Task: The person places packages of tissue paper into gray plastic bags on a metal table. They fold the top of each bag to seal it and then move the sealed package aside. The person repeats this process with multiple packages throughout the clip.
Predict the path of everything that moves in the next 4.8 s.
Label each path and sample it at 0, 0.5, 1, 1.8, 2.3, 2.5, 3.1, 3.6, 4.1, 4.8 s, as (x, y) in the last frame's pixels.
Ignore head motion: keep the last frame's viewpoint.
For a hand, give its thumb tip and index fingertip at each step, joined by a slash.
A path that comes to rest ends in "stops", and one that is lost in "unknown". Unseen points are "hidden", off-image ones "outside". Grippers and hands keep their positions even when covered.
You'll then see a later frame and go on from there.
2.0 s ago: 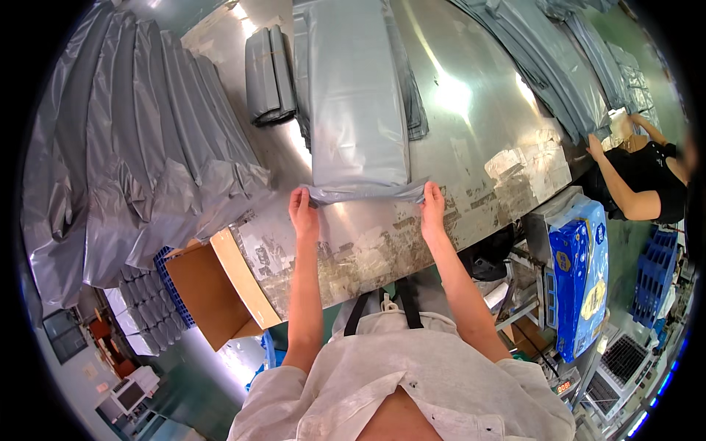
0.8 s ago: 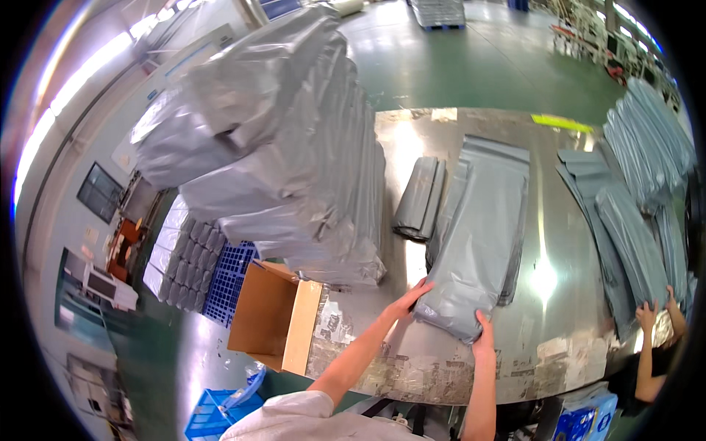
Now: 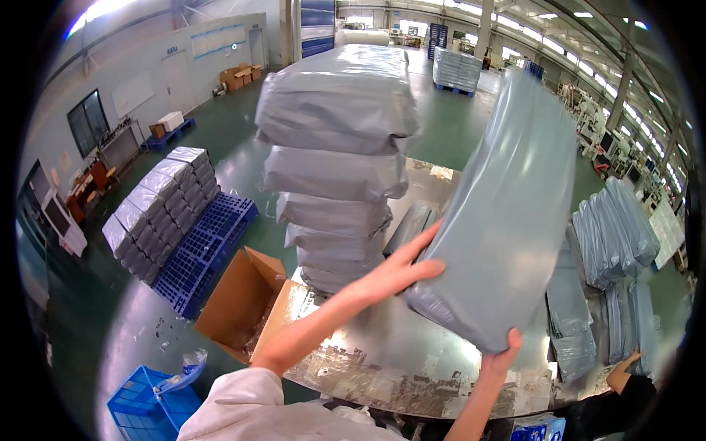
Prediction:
filled gray plastic package: (504, 220) (374, 31) (316, 43) (322, 58) (326, 69) (326, 69) hidden hidden hidden hidden
left hand: (444, 266)/(442, 221) outside (268, 34)/(298, 36) (286, 138)/(284, 121) (296, 140)/(291, 129) (311, 189)/(297, 163) (318, 246)/(302, 220) (322, 247)/(302, 222) (308, 245)/(297, 224) (350, 372)/(358, 361)
right hand: (515, 330)/(514, 305) outside/(464, 6) (415, 10)/(403, 20) (387, 135)/(397, 124) (365, 158)/(398, 136) (360, 205)/(388, 178) (351, 256)/(379, 237) (350, 255)/(379, 237) (347, 256)/(375, 233) (525, 429)/(531, 423)

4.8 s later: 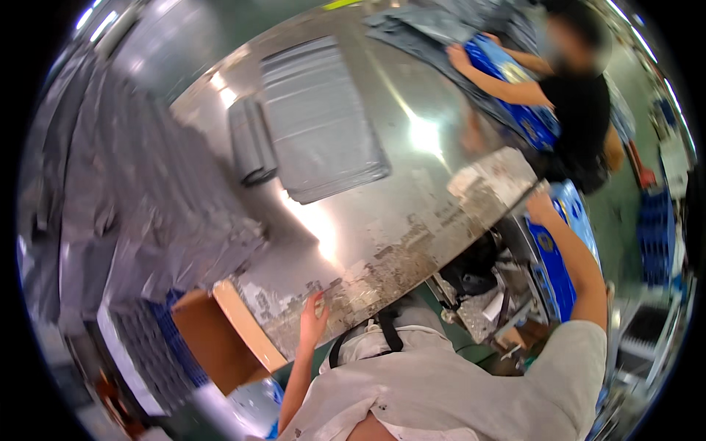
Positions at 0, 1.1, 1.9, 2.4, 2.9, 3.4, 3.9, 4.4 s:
blue tissue paper pack: (565, 248) (366, 246) (349, 252) (342, 232) (343, 238) (335, 220) stops
gray plastic mailer bag: (322, 119) (322, 119) (322, 119) (315, 121) (315, 117) (315, 113) (317, 116) (309, 103)
left hand: (326, 308)/(321, 293) (368, 265)/(359, 252) (323, 285)/(319, 274) (285, 178)/(284, 169) (283, 175)/(283, 165) (284, 162)/(282, 156) (285, 179)/(280, 173) (288, 184)/(285, 174)
right hand: (534, 213)/(534, 202) (341, 153)/(339, 127) (403, 262)/(398, 256) (366, 158)/(363, 153) (374, 158)/(373, 151) (366, 141)/(373, 141) (376, 155)/(381, 155) (367, 154)/(369, 156)

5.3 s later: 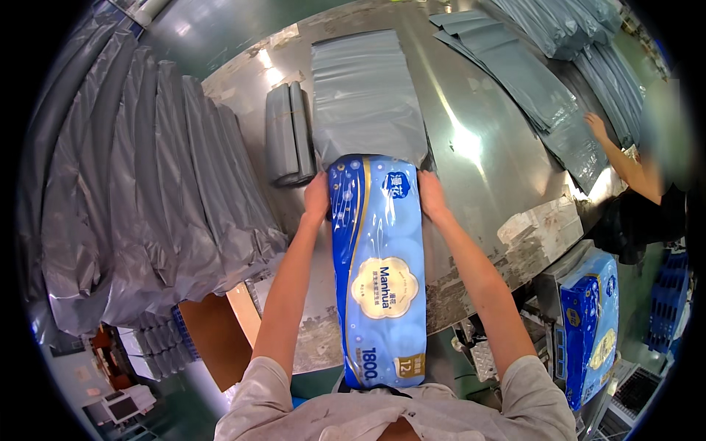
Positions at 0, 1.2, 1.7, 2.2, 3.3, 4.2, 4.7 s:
blue tissue paper pack: (378, 268) (390, 269) (377, 248) hidden hidden hidden hidden
gray plastic mailer bag: (367, 99) (369, 164) (359, 161) (359, 161) (345, 240) (345, 240) hidden
left hand: (326, 182)/(327, 179) (343, 256)/(339, 257) (348, 253)/(343, 254) (337, 257)/(338, 265) (290, 425)/(293, 421) (248, 409)/(250, 409) (149, 317)/(152, 319)
right hand: (420, 182)/(418, 178) (421, 359)/(408, 357) (405, 262)/(394, 246) (395, 280)/(392, 258) (319, 325)/(317, 307) (193, 369)/(195, 360) (172, 307)/(175, 299)

